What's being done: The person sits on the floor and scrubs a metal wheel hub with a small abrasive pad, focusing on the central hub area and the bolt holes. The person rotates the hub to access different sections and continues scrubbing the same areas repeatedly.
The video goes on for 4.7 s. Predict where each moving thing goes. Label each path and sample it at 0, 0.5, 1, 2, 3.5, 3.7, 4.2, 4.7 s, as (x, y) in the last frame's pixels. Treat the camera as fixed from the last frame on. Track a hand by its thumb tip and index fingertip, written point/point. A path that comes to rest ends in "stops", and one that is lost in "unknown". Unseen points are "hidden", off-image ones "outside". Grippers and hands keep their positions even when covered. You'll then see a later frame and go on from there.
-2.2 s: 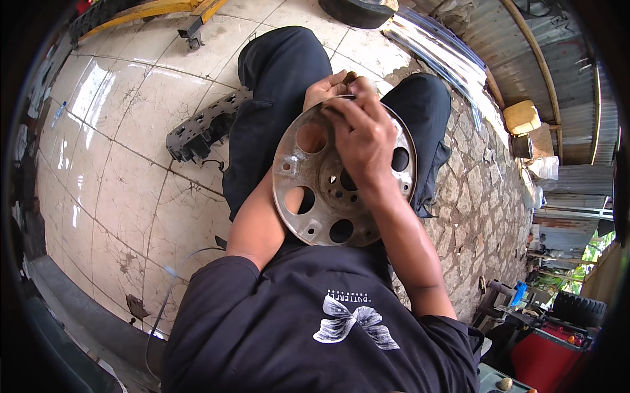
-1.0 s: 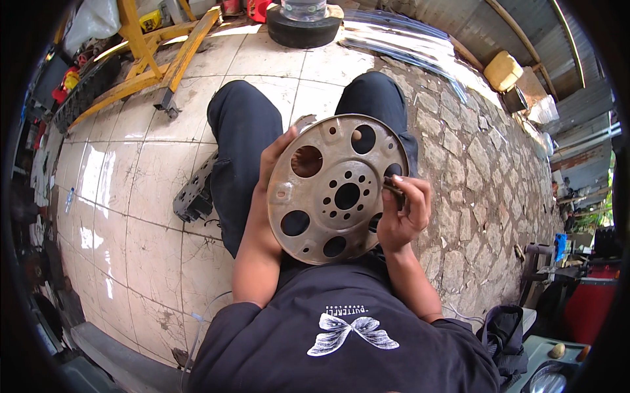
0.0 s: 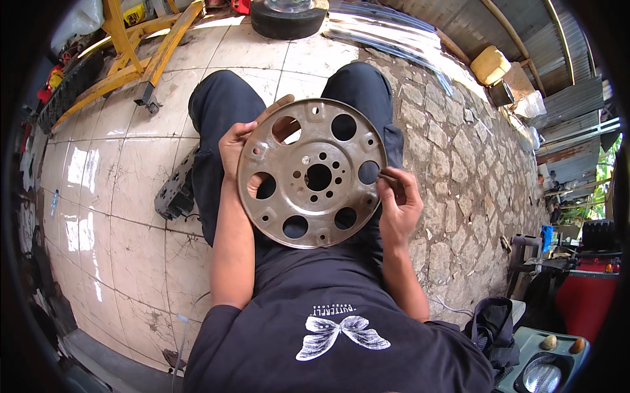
small brown abrasive pad: (392, 182) (343, 128) (321, 157) (328, 161) (326, 168) (323, 155) (347, 175) (370, 166)
left hand: (243, 126)/(274, 107) (265, 113)/(299, 101) (265, 114)/(299, 104) (272, 114)/(301, 106) (271, 116)/(302, 108) (272, 116)/(301, 109) (270, 115)/(282, 123) (271, 114)/(300, 107)
right hand: (376, 180)/(385, 165) (331, 129)/(331, 119) (315, 161)/(313, 153) (326, 159)/(322, 150) (323, 168)/(320, 159) (321, 160)/(318, 150) (342, 174)/(340, 164) (362, 170)/(361, 160)

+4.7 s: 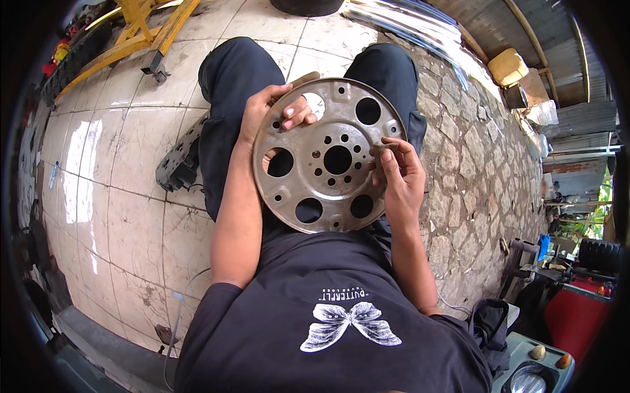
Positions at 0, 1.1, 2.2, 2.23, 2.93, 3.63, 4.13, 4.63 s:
small brown abrasive pad: (388, 149) (349, 158) (308, 122) (316, 128) (321, 126) (320, 122) (302, 109) (311, 117)
left hand: (288, 85)/(319, 81) (279, 83)/(315, 85) (301, 97)/(317, 95) (302, 99)/(317, 96) (304, 100)/(319, 94) (304, 97)/(319, 92) (301, 95)/(315, 92) (296, 97)/(314, 93)
right hand: (380, 153)/(379, 142) (333, 161)/(337, 145) (320, 128)/(303, 120) (323, 131)/(306, 124) (312, 129)/(309, 120) (315, 125)/(308, 116) (301, 113)/(296, 104) (307, 121)/(304, 109)

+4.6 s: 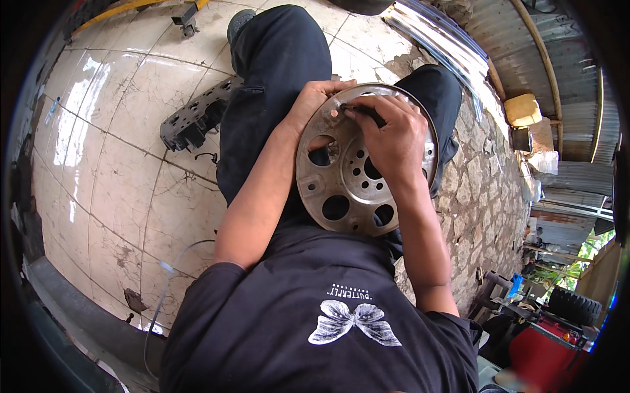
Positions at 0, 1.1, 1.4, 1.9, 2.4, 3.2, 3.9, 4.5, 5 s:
small brown abrasive pad: (360, 111) (363, 110) (365, 114) (351, 102) (358, 119) (352, 105) (353, 104) (370, 103) (369, 101)
left hand: (347, 86)/(365, 89) (347, 86)/(363, 86) (349, 103)/(363, 86) (345, 88)/(359, 87) (352, 93)/(362, 90) (341, 85)/(357, 88) stops
right hand: (355, 113)/(356, 101) (351, 110)/(353, 96) (353, 114)/(356, 101) (347, 102)/(346, 90) (352, 118)/(351, 106) (348, 104)/(347, 93) (350, 106)/(351, 94) (363, 102)/(366, 91) (362, 97)/(365, 87)

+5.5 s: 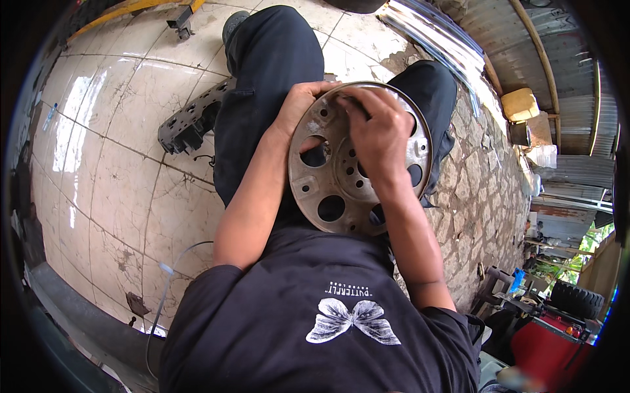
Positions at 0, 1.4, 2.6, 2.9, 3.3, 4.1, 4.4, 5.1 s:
round perforated metal hub plate: (358, 161) (359, 161) (359, 161) (359, 158) (358, 159) (363, 136) (362, 134) (359, 139)
small brown abrasive pad: (353, 104) (356, 110) (347, 105) (374, 128) (421, 144) (437, 150) (419, 152) (404, 148)
left hand: (334, 88)/(352, 90) (329, 82)/(345, 91) (335, 89)/(348, 86) (333, 77)/(358, 85) (319, 85)/(352, 86) (292, 106)/(339, 72) (290, 94)/(329, 78) (305, 67)/(346, 77)
right hand: (345, 99)/(348, 88) (347, 109)/(347, 98) (340, 103)/(340, 91) (361, 127)/(364, 117) (405, 137)/(409, 129) (427, 149)/(434, 135) (407, 147)/(414, 133) (391, 143)/(398, 128)

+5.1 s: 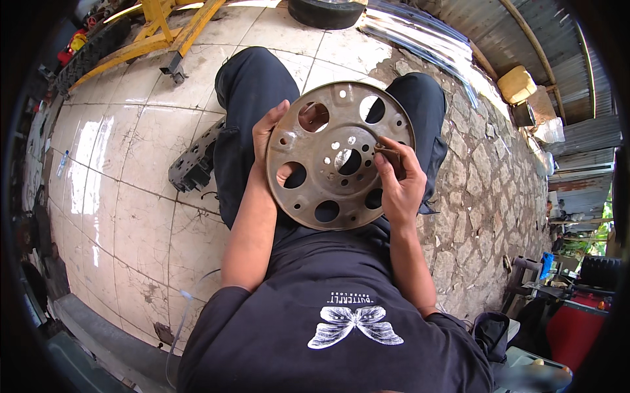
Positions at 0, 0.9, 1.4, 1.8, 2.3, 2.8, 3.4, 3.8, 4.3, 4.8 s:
small brown abrasive pad: (390, 157) (359, 115) (357, 119) (354, 105) (350, 116) (345, 105) (347, 105) (354, 108) (371, 118) (364, 102)
left hand: (280, 100)/(321, 101) (279, 116)/(321, 106) (278, 117)/(318, 106) (278, 114)/(319, 105) (277, 118)/(322, 104) (279, 116)/(326, 104) (281, 117)/(325, 105) (283, 115)/(327, 104) (285, 118)/(326, 97) (285, 123)/(329, 99)
right hand: (375, 155)/(381, 139) (349, 112)/(349, 100) (345, 116)/(347, 105) (343, 103)/(344, 93) (342, 111)/(341, 100) (338, 102)/(338, 93) (340, 105)/(340, 94) (345, 105)/(345, 94) (362, 114)/(364, 102) (359, 102)/(355, 92)

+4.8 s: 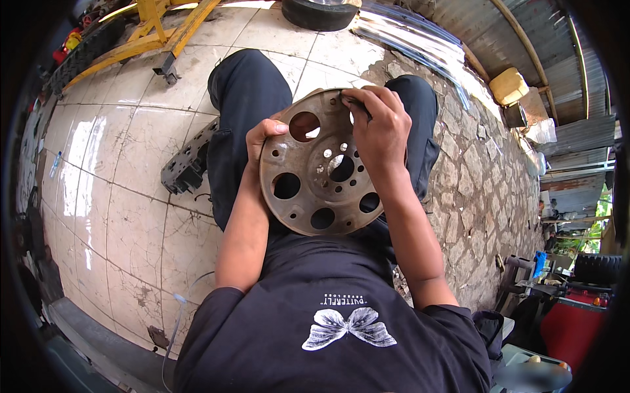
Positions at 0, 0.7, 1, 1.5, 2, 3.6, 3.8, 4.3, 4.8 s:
small brown abrasive pad: (357, 105) (358, 114) (357, 124) (361, 111) (352, 109) (346, 145) (351, 153) (364, 150) (355, 152)
left hand: (280, 125)/(322, 101) (279, 128)/(320, 103) (278, 128)/(319, 104) (279, 126)/(321, 101) (279, 124)/(321, 102) (278, 126)/(318, 110) (274, 112)/(315, 104) (279, 107)/(316, 97) (305, 137)/(312, 127)
right hand: (352, 104)/(349, 95) (348, 111)/(349, 104) (347, 120)/(349, 111) (349, 108)/(350, 99) (340, 106)/(341, 98) (332, 142)/(334, 134) (338, 147)/(341, 136) (369, 144)/(367, 133) (343, 153)/(342, 139)

